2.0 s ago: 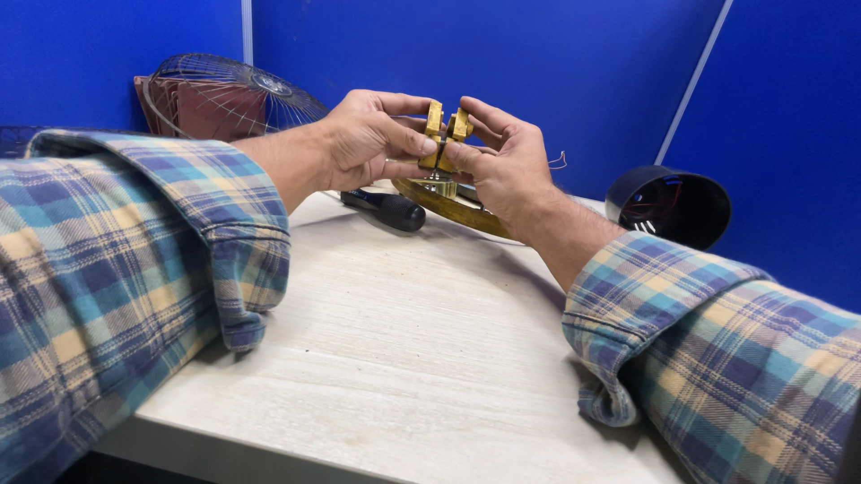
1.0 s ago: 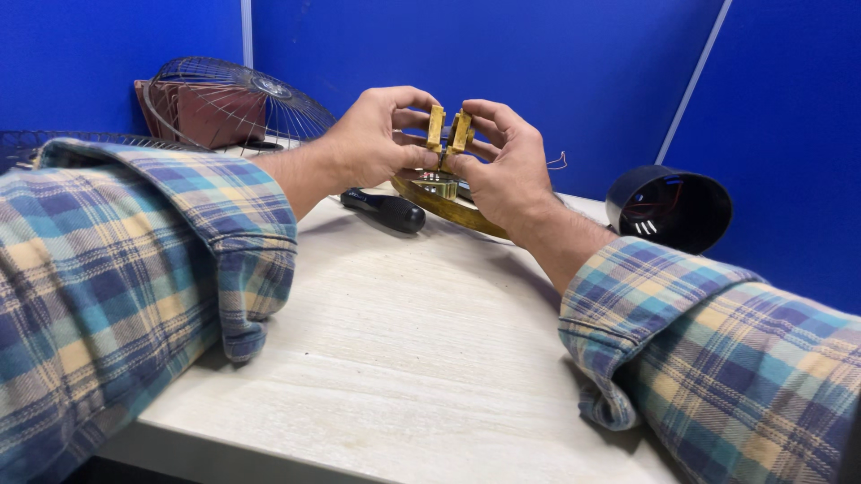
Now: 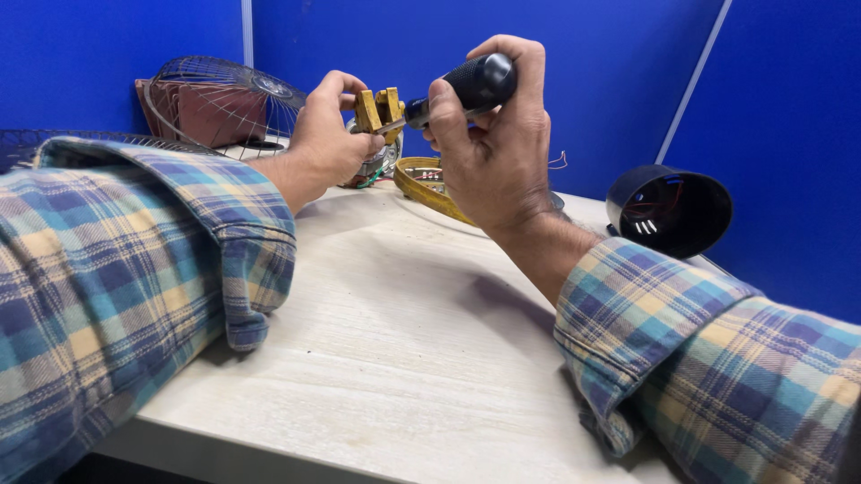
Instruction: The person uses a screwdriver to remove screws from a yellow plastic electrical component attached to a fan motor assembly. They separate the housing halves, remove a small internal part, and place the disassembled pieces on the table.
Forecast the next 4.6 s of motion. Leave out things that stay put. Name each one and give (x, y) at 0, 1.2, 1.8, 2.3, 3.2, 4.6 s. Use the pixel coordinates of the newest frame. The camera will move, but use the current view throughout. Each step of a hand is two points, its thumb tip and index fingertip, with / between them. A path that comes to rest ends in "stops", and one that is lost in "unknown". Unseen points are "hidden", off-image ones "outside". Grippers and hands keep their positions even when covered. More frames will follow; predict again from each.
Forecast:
yellow plastic housing block: (379, 114) (401, 148) (399, 148) (396, 144) (400, 142) (401, 138)
black-handled screwdriver: (444, 100) (445, 112) (438, 108) (481, 100) (465, 106) (466, 97)
left hand: (379, 144)/(366, 98) (397, 171)/(391, 127) (397, 173)/(396, 129) (393, 174)/(387, 128) (395, 172)/(388, 126) (389, 160)/(391, 120)
right hand: (441, 88)/(472, 62) (433, 105)/(454, 86) (415, 107)/(441, 87) (498, 62)/(528, 64) (471, 74)/(501, 70) (466, 64)/(498, 55)

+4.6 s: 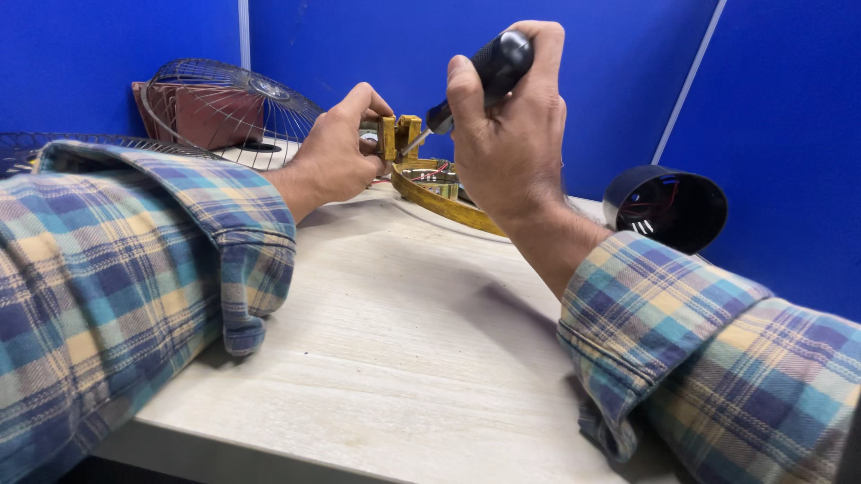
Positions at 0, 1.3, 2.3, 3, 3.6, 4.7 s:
yellow plastic housing block: (400, 138) (382, 112) (402, 112) (383, 91) (389, 84) (397, 91)
black-handled screwdriver: (464, 97) (471, 87) (457, 73) (472, 136) (451, 64) (447, 66)
left hand: (387, 160)/(389, 120) (381, 146)/(366, 98) (394, 139)/(393, 95) (377, 121)/(365, 72) (388, 115)/(374, 72) (391, 123)/(382, 76)
right hand: (464, 64)/(496, 55) (484, 48)/(516, 42) (452, 39)/(492, 16) (501, 66)/(528, 65) (436, 50)/(471, 26) (448, 26)/(476, 38)

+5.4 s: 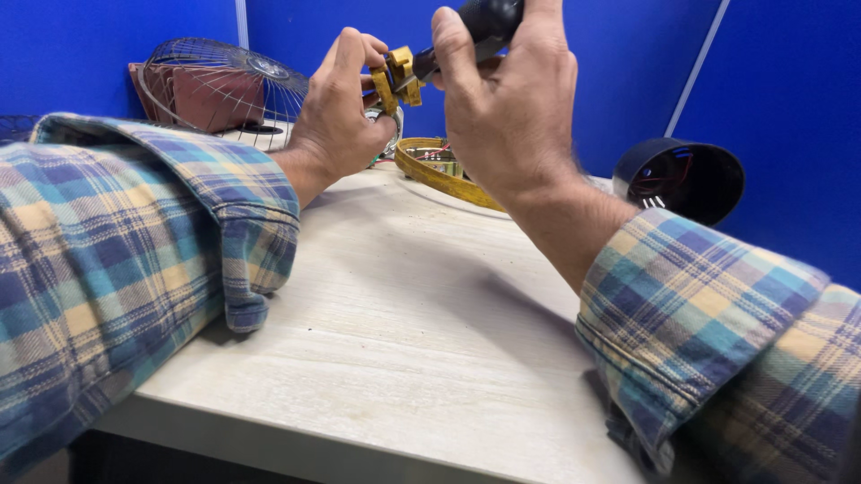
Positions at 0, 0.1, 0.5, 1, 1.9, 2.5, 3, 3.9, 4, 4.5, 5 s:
yellow plastic housing block: (396, 79) (401, 90) (394, 97) (392, 90) (386, 78) (395, 106) (379, 105) stops
black-handled screwdriver: (451, 46) (457, 51) (504, 61) (470, 42) (456, 42) (485, 91) (482, 104) (491, 112) (496, 110) (491, 104) (491, 111)
left hand: (388, 112)/(376, 65) (389, 115)/(383, 70) (381, 117)/(381, 76) (378, 113)/(376, 72) (376, 100)/(365, 64) (393, 131)/(371, 82) (355, 91)/(359, 90) (357, 95)/(363, 88) (356, 95)/(362, 88) (348, 87)/(374, 103) (345, 87)/(375, 101)
right hand: (448, 19)/(484, 7) (461, 16)/(497, 7) outside/(578, 5) (483, 7)/outside outside (528, 53)/(549, 55) (510, 71)/(532, 60) (555, 74)/(558, 84) (569, 75)/(572, 85) (540, 71)/(552, 68) (562, 87)/(561, 93)

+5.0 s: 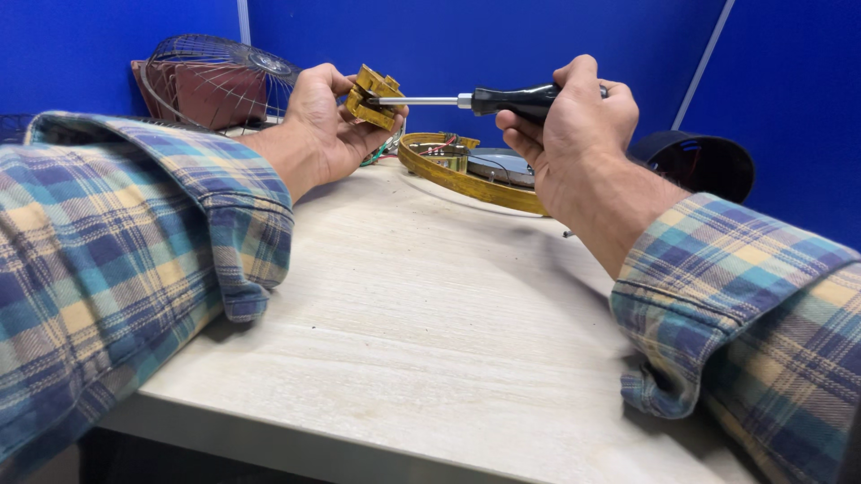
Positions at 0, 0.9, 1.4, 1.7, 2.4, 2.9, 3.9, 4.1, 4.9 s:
yellow plastic housing block: (375, 98) (382, 108) (375, 105) (395, 119) (458, 113) (445, 132) (432, 102) (443, 113) (389, 118)
black-handled screwdriver: (492, 101) (504, 121) (480, 163) (442, 207) stops
left hand: (345, 80)/(375, 94) (361, 93)/(371, 86) (358, 81)/(387, 100) (379, 89)/(384, 101) (451, 98)/(443, 86) (426, 136)/(432, 115) (450, 155)/(450, 105) (452, 152)/(461, 97) (382, 84)/(394, 95)
right hand: (565, 77)/(564, 83) (572, 96)/(556, 109) (525, 138)/(527, 135) (475, 184)/(477, 186) (464, 122)/(473, 113) (463, 146)/(456, 132) (439, 120)/(457, 101) (443, 126)/(453, 125) (414, 149)/(438, 127)

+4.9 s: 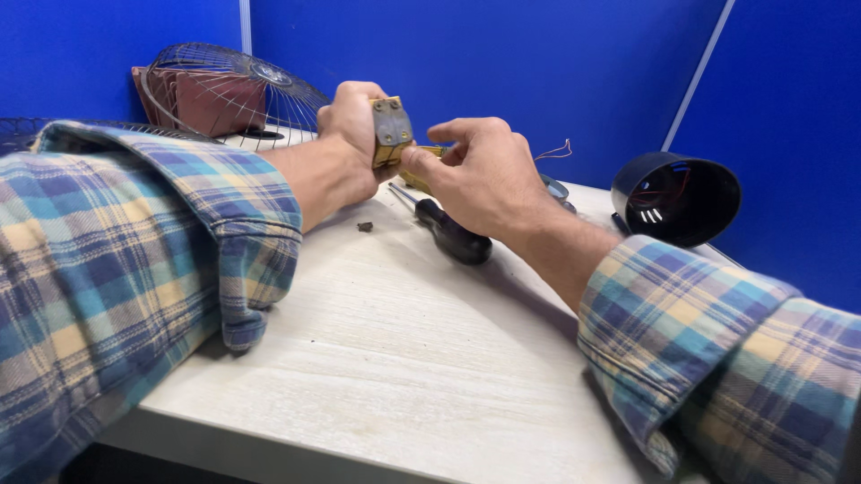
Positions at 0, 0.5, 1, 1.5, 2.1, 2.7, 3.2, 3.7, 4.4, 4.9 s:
yellow plastic housing block: (389, 130) (370, 121) (352, 112) (347, 113) (367, 129) (360, 128) (357, 130) (360, 123) (375, 137) (400, 133)
black-handled screwdriver: (440, 223) (436, 209) (462, 142) (487, 133) (468, 140) (465, 167) (466, 174) (466, 163) (460, 176) (509, 146)
left hand: (383, 96)/(394, 108) (359, 80)/(391, 112) (338, 101)/(371, 116) (338, 88)/(350, 104) (379, 121)/(356, 111) (375, 125)/(354, 115) (375, 132)/(356, 121) (376, 122)/(354, 110) (386, 138)/(370, 125) (412, 131)/(398, 116)
right hand: (412, 162)/(437, 141) (449, 222)/(448, 210) (477, 146)/(484, 136) (511, 133)/(516, 129) (483, 136)/(487, 144) (482, 140)/(453, 168) (513, 144)/(466, 184) (527, 125)/(485, 158) (463, 191)/(457, 176) (519, 156)/(512, 153)

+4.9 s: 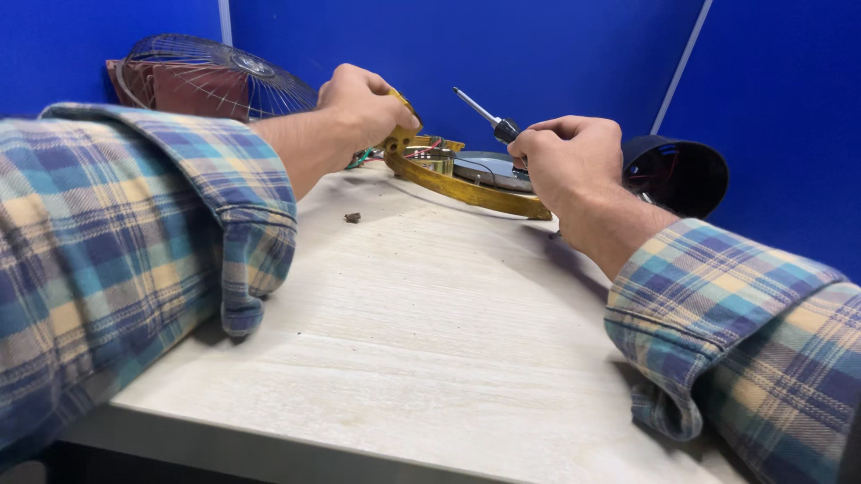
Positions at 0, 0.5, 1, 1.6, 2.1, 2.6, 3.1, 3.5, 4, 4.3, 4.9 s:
yellow plastic housing block: (400, 121) (416, 122) (441, 139) stops
black-handled screwdriver: (511, 136) (494, 154) (475, 156) (462, 188) (458, 210) (464, 212) stops
small dark brown internal part: (352, 218) (352, 218) (352, 218) (352, 218) (343, 223) (408, 184) (441, 157) hidden hidden hidden hidden
curved yellow plastic rim: (452, 188) (452, 188) (452, 188) (452, 188) (452, 188) (452, 188) (452, 188) (452, 188) (452, 188) (451, 190) (484, 204)
left hand: (412, 123)/(398, 107) (407, 102)/(388, 100) (410, 105)/(407, 102) (379, 180)/(372, 182) (343, 237)/(344, 219) (401, 191)/(401, 189) (438, 159)/(450, 157) (425, 153)/(432, 152) (389, 124)/(395, 126) (398, 151)/(404, 140) (451, 192)/(464, 179)
right hand: (521, 147)/(514, 144) (498, 164)/(495, 155) (481, 173)/(481, 160) (476, 213)/(469, 208) (483, 232)/(476, 213) (481, 209)/(481, 195) (447, 147)/(450, 145) (503, 133)/(505, 137) (520, 113)/(514, 115) (477, 185)/(471, 181) (543, 239)/(551, 237)

